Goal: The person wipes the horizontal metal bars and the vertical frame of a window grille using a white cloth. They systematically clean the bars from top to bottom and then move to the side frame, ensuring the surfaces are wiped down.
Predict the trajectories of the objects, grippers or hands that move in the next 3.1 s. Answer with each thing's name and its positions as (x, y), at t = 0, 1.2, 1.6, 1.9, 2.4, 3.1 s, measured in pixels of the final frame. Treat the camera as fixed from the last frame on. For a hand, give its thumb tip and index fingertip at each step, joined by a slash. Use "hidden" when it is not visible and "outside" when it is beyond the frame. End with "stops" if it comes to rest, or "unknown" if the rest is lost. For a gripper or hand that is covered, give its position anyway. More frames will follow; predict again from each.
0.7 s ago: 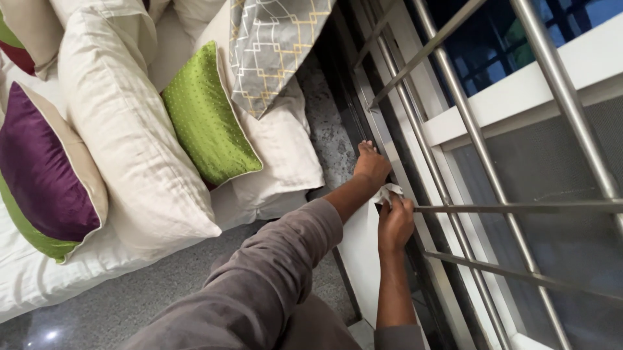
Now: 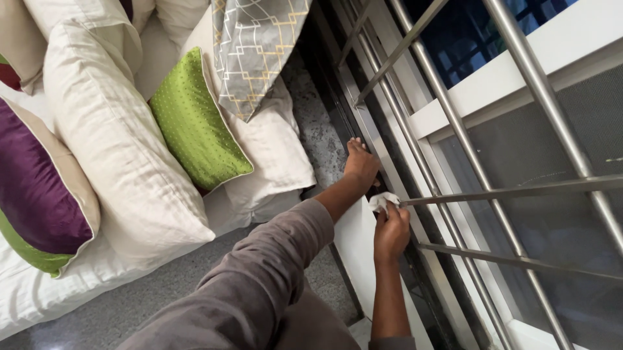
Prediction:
white cloth: (384, 201) (389, 219) (393, 228) (394, 226) (396, 226) (395, 240)
left hand: (374, 185)/(366, 152) (384, 196)/(371, 157) (385, 199)/(372, 152) (385, 199)/(373, 152) (383, 205)/(378, 172) (382, 220)/(375, 182)
right hand: (382, 212)/(389, 200) (389, 230)/(395, 221) (392, 236)/(398, 229) (393, 236)/(399, 229) (393, 235)/(400, 228) (391, 247)/(400, 241)

